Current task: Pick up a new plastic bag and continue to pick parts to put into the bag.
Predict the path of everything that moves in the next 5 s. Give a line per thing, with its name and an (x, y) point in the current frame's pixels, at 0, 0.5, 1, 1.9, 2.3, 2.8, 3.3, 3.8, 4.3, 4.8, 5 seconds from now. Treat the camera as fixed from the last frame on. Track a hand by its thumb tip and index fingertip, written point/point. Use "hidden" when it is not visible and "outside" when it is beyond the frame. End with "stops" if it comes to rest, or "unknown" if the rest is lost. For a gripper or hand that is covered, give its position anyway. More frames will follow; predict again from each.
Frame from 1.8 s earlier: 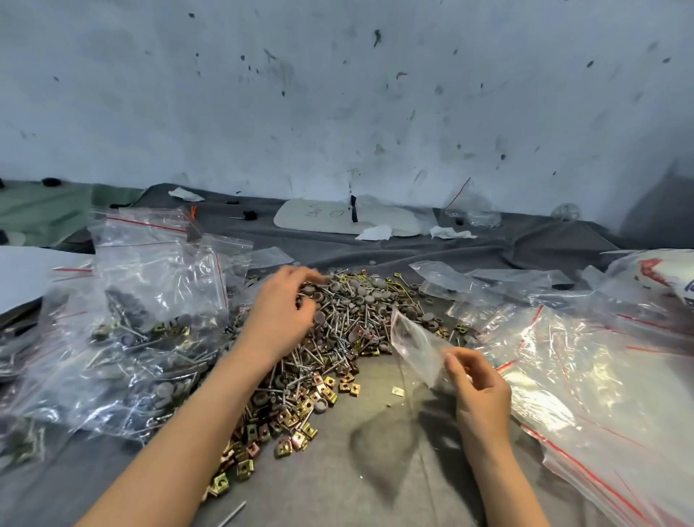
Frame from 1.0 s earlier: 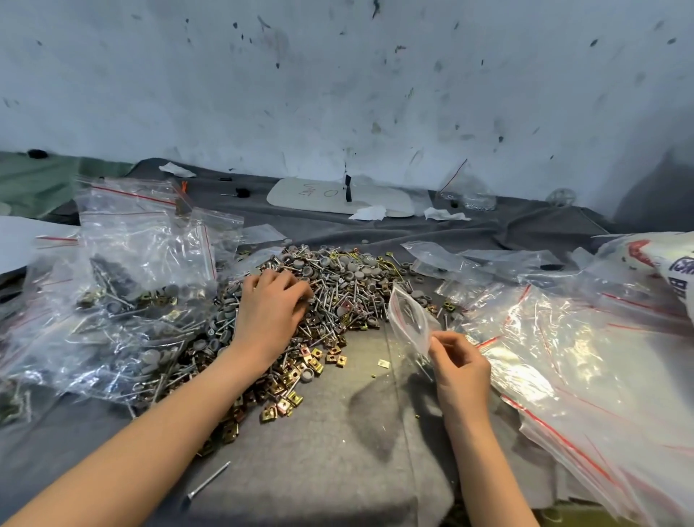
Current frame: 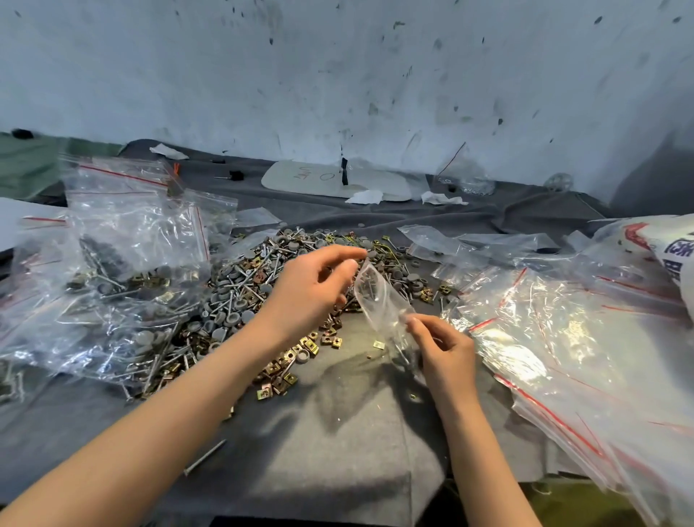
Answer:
left hand: (352, 261)/(368, 255) (318, 352)/(314, 336) (314, 346)/(320, 342) (378, 284)/(380, 280) (383, 290)/(374, 290) (384, 292)/(377, 300) (378, 267)/(376, 277) (299, 302)/(306, 287) (270, 318)/(279, 299) (294, 282)/(302, 265) (363, 259)/(363, 235)
right hand: (407, 319)/(402, 315) (409, 318)/(406, 319) (410, 319)/(408, 320) (410, 322)/(405, 322) (406, 321)/(404, 322) (394, 324)/(421, 325) (398, 330)/(402, 331) (397, 328)/(402, 327) (395, 330)/(398, 328) stops

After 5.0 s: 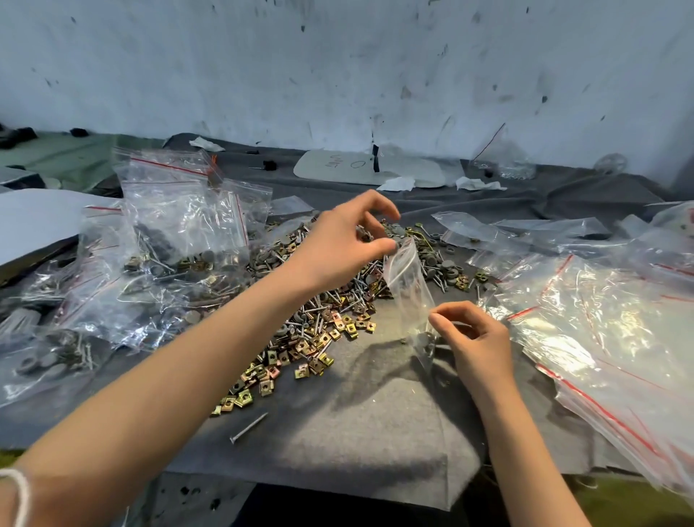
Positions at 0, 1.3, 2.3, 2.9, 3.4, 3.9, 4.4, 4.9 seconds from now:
left hand: (399, 242)/(399, 218) (296, 298)/(294, 288) (386, 250)/(387, 255) (326, 249)/(328, 250) (304, 312)/(317, 295) (321, 303)/(334, 289) (390, 260)/(388, 232) (381, 266)/(392, 239)

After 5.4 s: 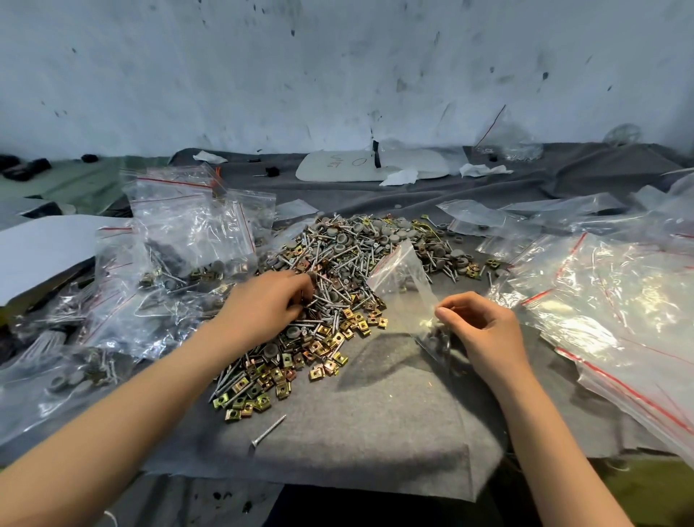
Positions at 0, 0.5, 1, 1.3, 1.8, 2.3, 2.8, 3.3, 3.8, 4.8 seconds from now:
small clear zip bag: (412, 299) (411, 300) (410, 299) (410, 300) (412, 301) (411, 302) (431, 298) (419, 308) stops
left hand: (301, 305)/(312, 291) (299, 299)/(311, 279) (307, 295)/(313, 277) (365, 252)/(364, 235) (392, 267)/(394, 259) (399, 283)/(387, 298) (414, 312)/(410, 308) (396, 274)/(393, 285) (387, 314)/(392, 302) (376, 272)/(386, 261)
right hand: (433, 311)/(435, 311) (432, 312)/(434, 311) (432, 312)/(434, 312) (432, 312)/(434, 312) (433, 313)/(436, 312) (435, 310)/(439, 309) (452, 298)/(461, 298) (436, 310)/(442, 311) stops

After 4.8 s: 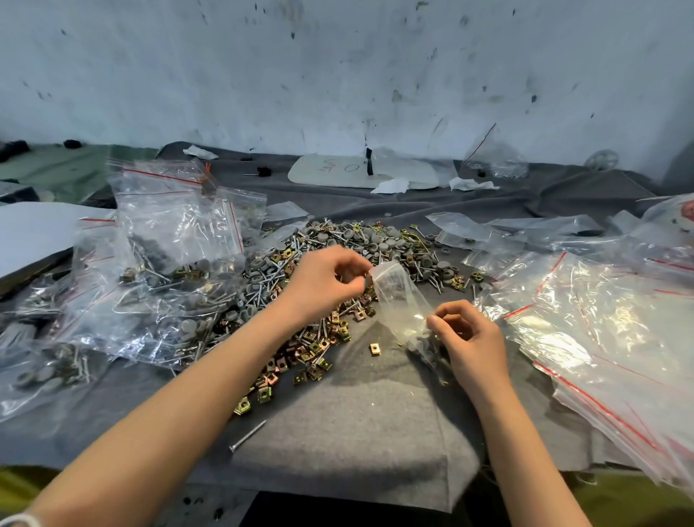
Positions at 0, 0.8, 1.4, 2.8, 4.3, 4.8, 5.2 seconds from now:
left hand: (364, 279)/(375, 269) (368, 288)/(379, 279) (365, 258)/(374, 251) (371, 287)/(373, 288) (377, 264)/(386, 252) (366, 252)/(382, 235) (335, 314)/(350, 310)

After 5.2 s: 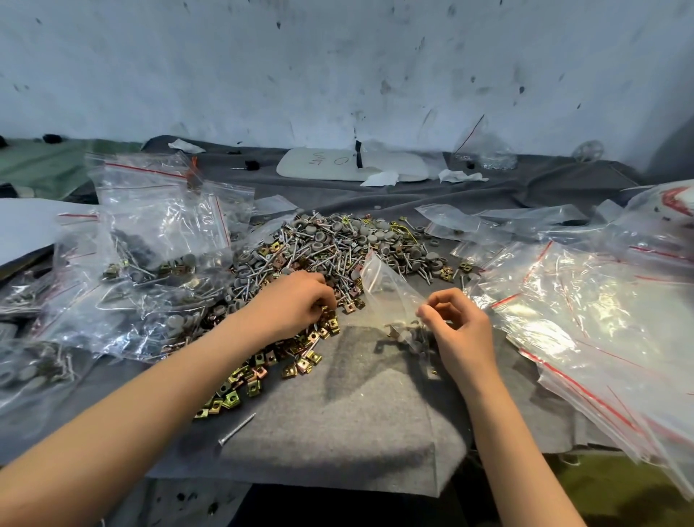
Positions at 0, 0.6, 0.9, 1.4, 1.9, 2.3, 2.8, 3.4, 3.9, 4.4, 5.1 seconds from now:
small clear zip bag: (395, 304) (393, 305) (393, 305) (404, 316) (393, 316) (395, 311) stops
left hand: (324, 307)/(339, 303) (353, 257)/(363, 252) (359, 264)/(367, 264) (378, 276)/(392, 274) (374, 294)/(376, 298) (369, 276)/(372, 267) (362, 302)/(362, 286) (370, 264)/(371, 270) (364, 277)/(360, 281) (337, 285)/(344, 283) (356, 272)/(366, 264)

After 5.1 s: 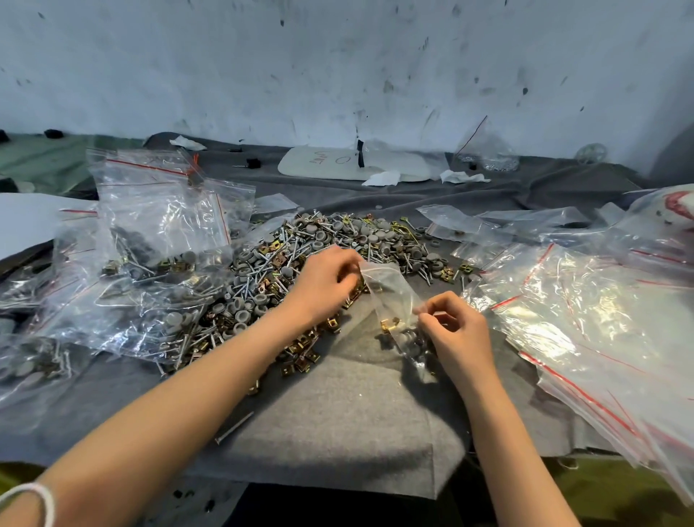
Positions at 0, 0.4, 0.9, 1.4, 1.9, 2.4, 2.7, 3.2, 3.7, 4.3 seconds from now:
small clear zip bag: (394, 309) (387, 319) (388, 325) (396, 283) (369, 297) (377, 303) (373, 333) (373, 345) (375, 361) (383, 369)
left hand: (357, 271)/(367, 264) (369, 271)/(380, 264) (375, 284)/(369, 292) (385, 251)/(385, 262) (347, 251)/(351, 254) (361, 265)/(367, 216) (351, 308)/(342, 272) (357, 324)/(366, 332) (373, 342)/(376, 360) (385, 350)/(385, 362)
right hand: (418, 318)/(420, 319) (417, 327)/(417, 325) (416, 327)/(417, 326) (436, 292)/(427, 281) (412, 309)/(406, 310) (399, 265)/(403, 251) (388, 315)/(391, 316) (395, 347)/(401, 323) (375, 360)/(376, 321) (381, 366)/(387, 374)

